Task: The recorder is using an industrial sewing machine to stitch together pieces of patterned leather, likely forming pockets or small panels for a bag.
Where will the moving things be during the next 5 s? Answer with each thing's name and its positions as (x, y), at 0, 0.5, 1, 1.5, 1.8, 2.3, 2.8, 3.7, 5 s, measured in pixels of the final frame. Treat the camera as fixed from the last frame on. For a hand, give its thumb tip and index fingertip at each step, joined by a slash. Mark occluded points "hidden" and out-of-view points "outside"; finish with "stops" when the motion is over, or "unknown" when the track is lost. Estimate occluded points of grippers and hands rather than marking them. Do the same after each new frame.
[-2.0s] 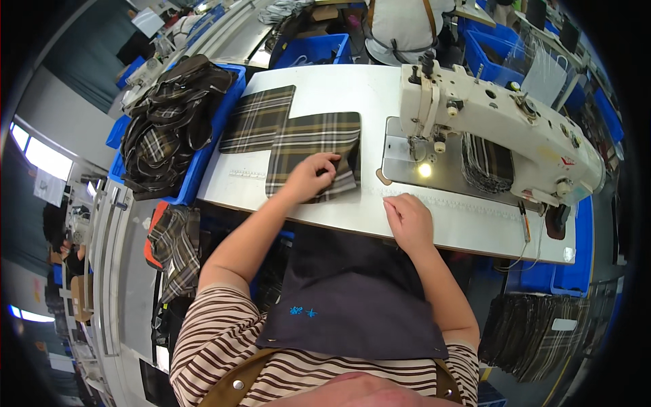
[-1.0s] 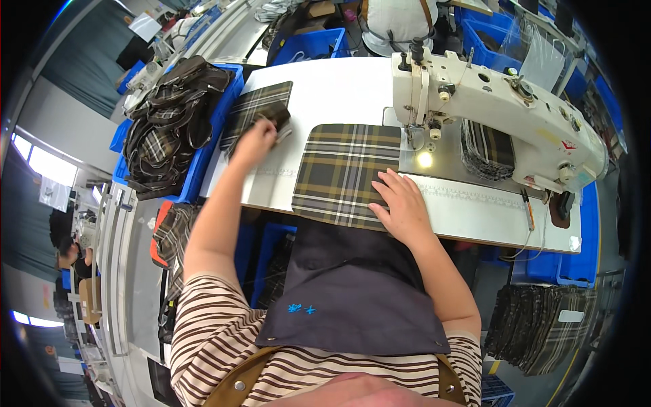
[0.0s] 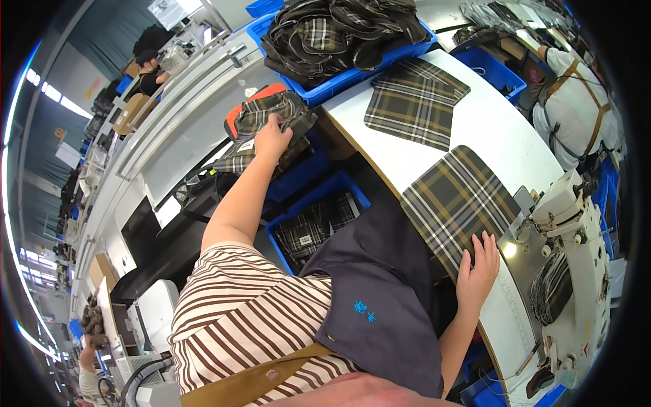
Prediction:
plaid panel with white strip: (259, 134) (258, 136) (265, 142) (322, 138) (490, 210) (476, 219) (471, 223) (473, 225) (475, 229)
left hand: (288, 128)/(279, 119) (290, 129)/(280, 123) (273, 109)/(270, 111) (343, 69)/(339, 68) (490, 152)/(487, 148) (504, 201)/(502, 191) (501, 216)/(502, 208) (502, 213)/(499, 208) (502, 233)/(511, 230)
right hand: (469, 254)/(477, 238) (470, 253)/(478, 237) (470, 251)/(478, 236) (464, 251)/(475, 237) (456, 251)/(470, 234) (454, 258)/(468, 240) (458, 275)/(465, 267) (455, 274)/(463, 267) (470, 281)/(477, 269)

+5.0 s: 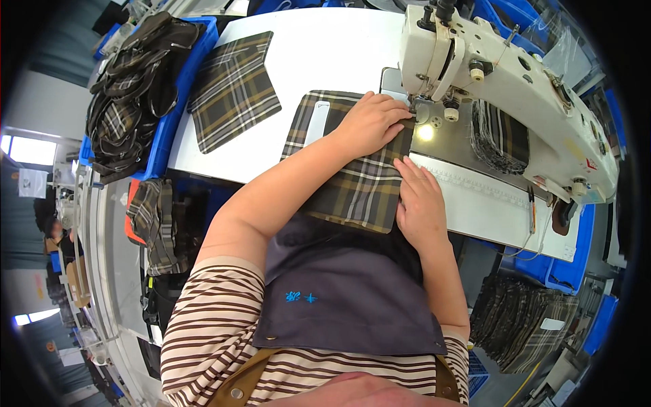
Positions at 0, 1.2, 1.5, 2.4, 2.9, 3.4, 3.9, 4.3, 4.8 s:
plaid panel with white strip: (348, 163) (346, 154) (346, 154) (346, 153) (349, 134) (354, 113) (356, 92) (360, 77) (361, 67)
left hand: (399, 127)/(407, 117) (369, 226)/(378, 224) (368, 227)/(378, 225) (377, 211)/(397, 187) (386, 187)/(403, 162) unknown
right hand: (404, 196)/(401, 181) (377, 231)/(371, 239) (376, 232)/(370, 241) (389, 234)/(387, 226) (399, 206)/(397, 198) (407, 178)/(406, 173) (411, 158)/(409, 146) (409, 153)/(414, 129) (408, 152)/(417, 127)

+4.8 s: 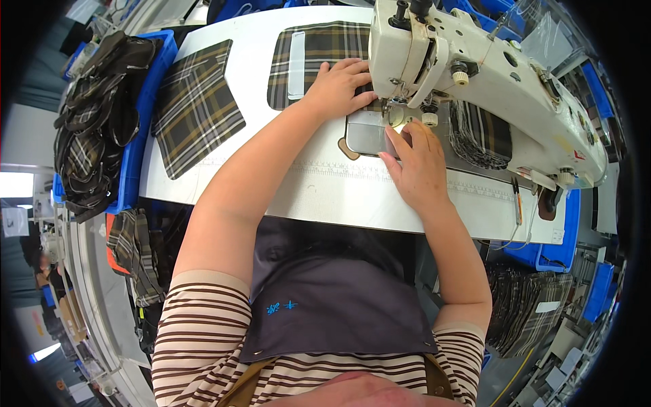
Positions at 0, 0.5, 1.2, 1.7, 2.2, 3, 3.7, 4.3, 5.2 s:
plain plaid fabric panel: (199, 125) (199, 125) (199, 125) (199, 125) (199, 125) (189, 131) (299, 172) (281, 174) (328, 229)
plaid panel with white strip: (328, 67) (329, 68) (320, 68) (327, 204) (541, 246) (540, 318) stops
left hand: (372, 99)/(373, 80) (372, 98)/(372, 79) (349, 76)/(340, 53) (335, 261)/(344, 223) (235, 128)/(231, 110) (231, 123)/(229, 118) (333, 237)/(327, 235) (283, 201)/(269, 174) (91, 215)/(89, 201)
right hand: (384, 156)/(392, 129) (389, 155)/(396, 133) (386, 170)/(390, 156) (366, 232)/(354, 227) (557, 293)/(571, 280) (558, 312)/(570, 320) (354, 167)/(348, 150) (354, 175)/(356, 149) (346, 178)/(350, 149)

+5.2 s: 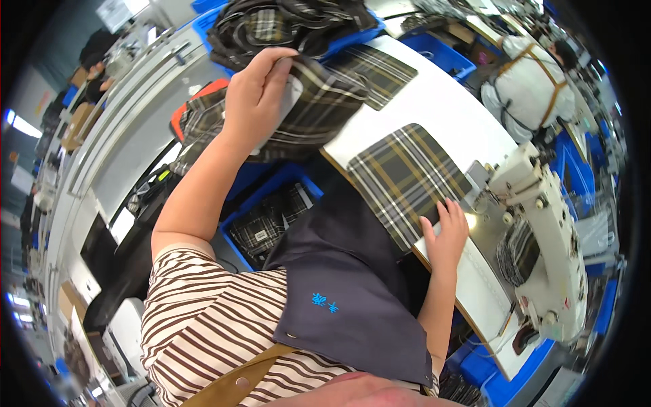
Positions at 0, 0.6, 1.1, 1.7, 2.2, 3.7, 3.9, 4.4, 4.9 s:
plain plaid fabric panel: (409, 183) (409, 183) (409, 183) (409, 183) (409, 183) (397, 249) (396, 249) hidden hidden
plaid panel with white strip: (303, 110) (401, 181) (391, 176) (400, 182) (403, 183) (406, 192) (405, 192) (407, 203) (411, 204)
left hand: (289, 63)/(294, 55) (445, 142)/(449, 134) (458, 173)/(455, 172) (436, 201)/(446, 212) (452, 191)/(452, 183) (463, 193)/(459, 189) (461, 193)/(459, 189) (456, 206)/(464, 203) (460, 204)/(470, 200)
right hand: (425, 220)/(441, 204) (413, 222)/(429, 208) (413, 223)/(427, 210) (414, 225)/(420, 217) (411, 225)/(421, 216) (415, 241)/(428, 231) (415, 241)/(427, 232) (422, 256)/(433, 245) (429, 254)/(438, 243)

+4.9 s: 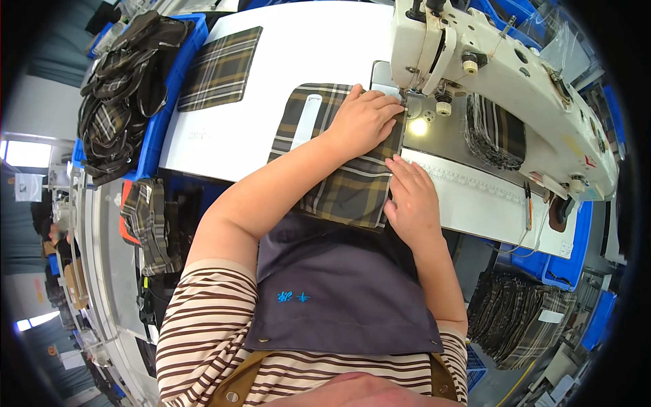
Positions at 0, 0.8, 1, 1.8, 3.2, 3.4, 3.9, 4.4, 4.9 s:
plaid panel with white strip: (341, 158) (337, 153) (337, 152) (339, 155) (335, 152) (337, 145) (340, 122) (345, 101) (349, 82)
left hand: (390, 121)/(399, 108) (375, 230)/(384, 180) (358, 223)/(377, 197) (359, 226)/(370, 221) (380, 194)/(393, 161) (383, 185)/(395, 152) (380, 176)/(394, 151) (386, 150)/(399, 127) (391, 126)/(389, 107)
right hand: (391, 197)/(391, 180) (385, 224)/(386, 218) (375, 232)/(379, 235) (364, 226)/(356, 237) (382, 231)/(382, 221) (385, 220)/(385, 211) (393, 194)/(392, 185) (402, 168)/(400, 161) (403, 148)/(403, 136)

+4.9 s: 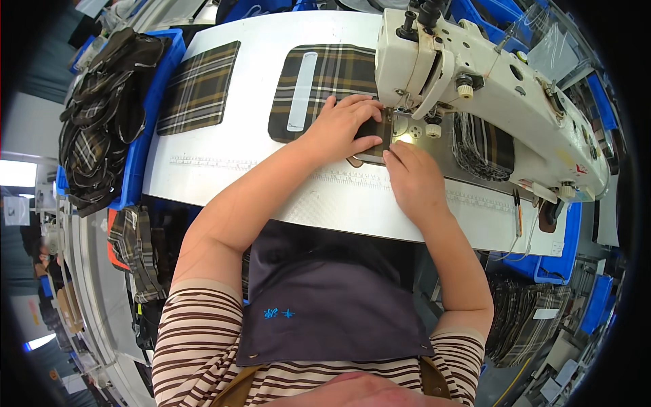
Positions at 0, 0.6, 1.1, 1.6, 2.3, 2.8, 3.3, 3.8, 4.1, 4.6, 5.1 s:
plaid panel with white strip: (332, 99) (333, 74) (333, 73) (334, 74) (312, 132) (339, 203) (377, 209) (562, 346) (534, 331) (532, 339) (532, 339)
left hand: (376, 142)/(373, 122) (378, 109)/(379, 94) (377, 105)/(377, 90) (380, 103)/(381, 86) (304, 139)/(325, 116) (356, 204)/(338, 180) (356, 221)/(376, 228) (403, 212)/(417, 202) (391, 204)/(403, 196) (291, 133)/(297, 119) (211, 103)/(208, 93)
right hand: (390, 165)/(389, 153) (392, 163)/(392, 137) (392, 162)/(394, 139) (395, 162)/(398, 142) (331, 252)/(332, 238) (341, 257)/(343, 227) (413, 240)/(396, 229) (562, 322)/(575, 314) (534, 339)/(539, 340) (546, 313)/(558, 320) (362, 188)/(365, 174)

